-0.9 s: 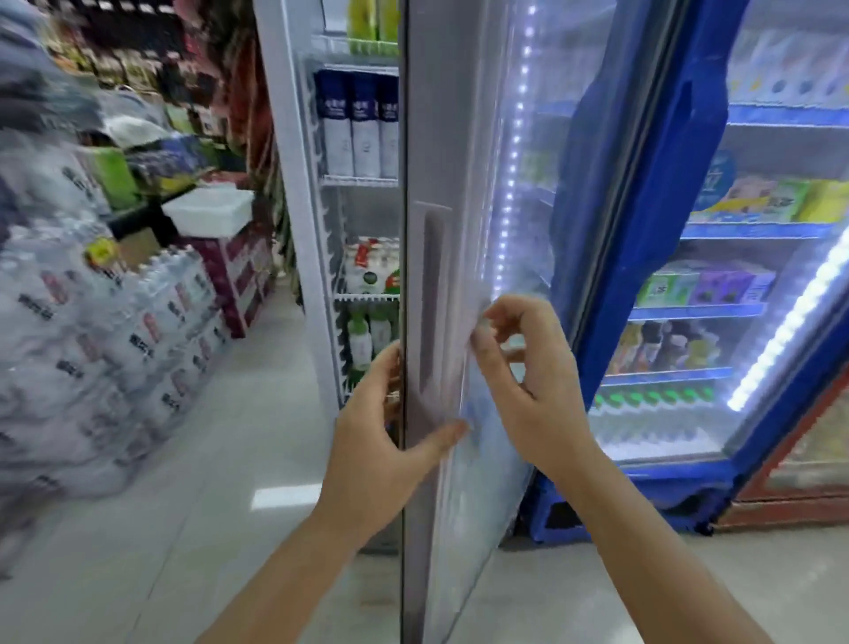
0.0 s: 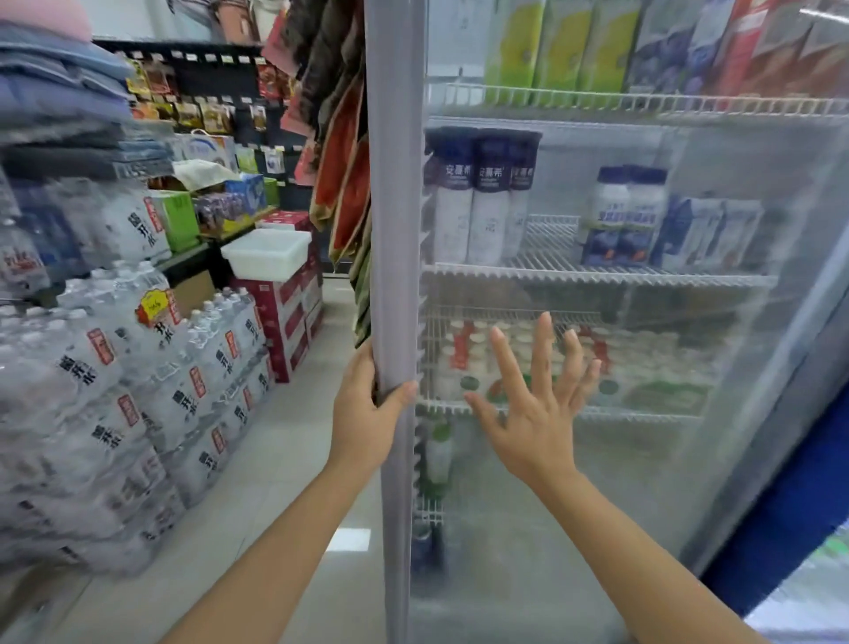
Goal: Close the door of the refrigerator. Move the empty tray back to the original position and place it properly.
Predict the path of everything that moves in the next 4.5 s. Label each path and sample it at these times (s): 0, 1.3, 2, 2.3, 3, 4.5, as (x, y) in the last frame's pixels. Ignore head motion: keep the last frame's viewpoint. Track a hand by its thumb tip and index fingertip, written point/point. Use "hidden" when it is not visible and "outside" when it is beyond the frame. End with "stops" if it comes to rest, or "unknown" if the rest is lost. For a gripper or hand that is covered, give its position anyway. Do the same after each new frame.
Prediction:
gray-framed glass refrigerator door: (590, 345) (533, 506) (533, 506) (533, 506) (533, 506) hidden
clear plastic tray: hidden outside outside outside outside (253, 288)
left hand: (415, 376)/(387, 327) outside outside outside outside (209, 294)/(203, 290)
right hand: (471, 383)/(496, 327) outside outside outside outside (302, 287)/(309, 284)

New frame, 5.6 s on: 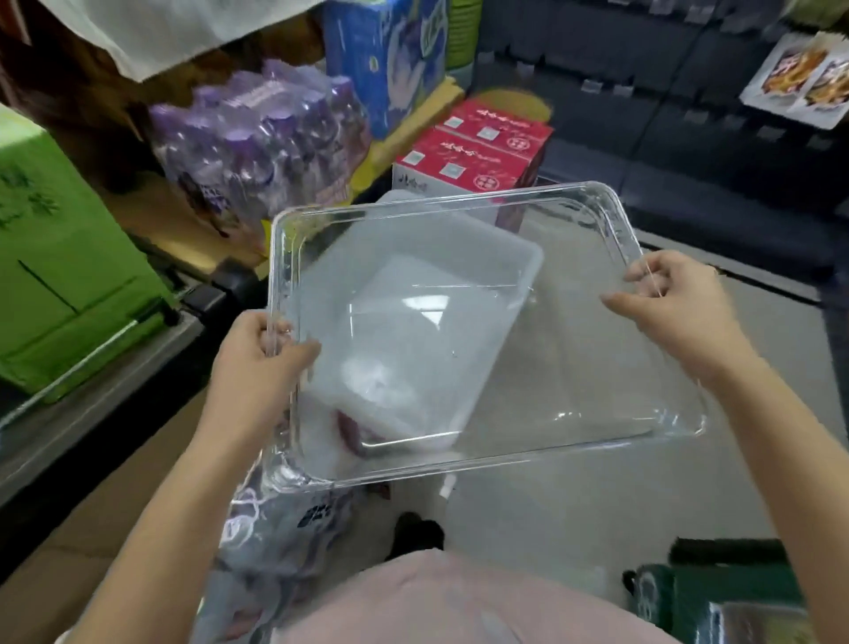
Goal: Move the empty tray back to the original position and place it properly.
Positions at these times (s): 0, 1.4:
clear plastic tray: (471, 339) (413, 294)
left hand: (315, 331)/(291, 324) (357, 363)/(337, 379)
right hand: (597, 286)/(619, 274) (446, 235)/(451, 226)

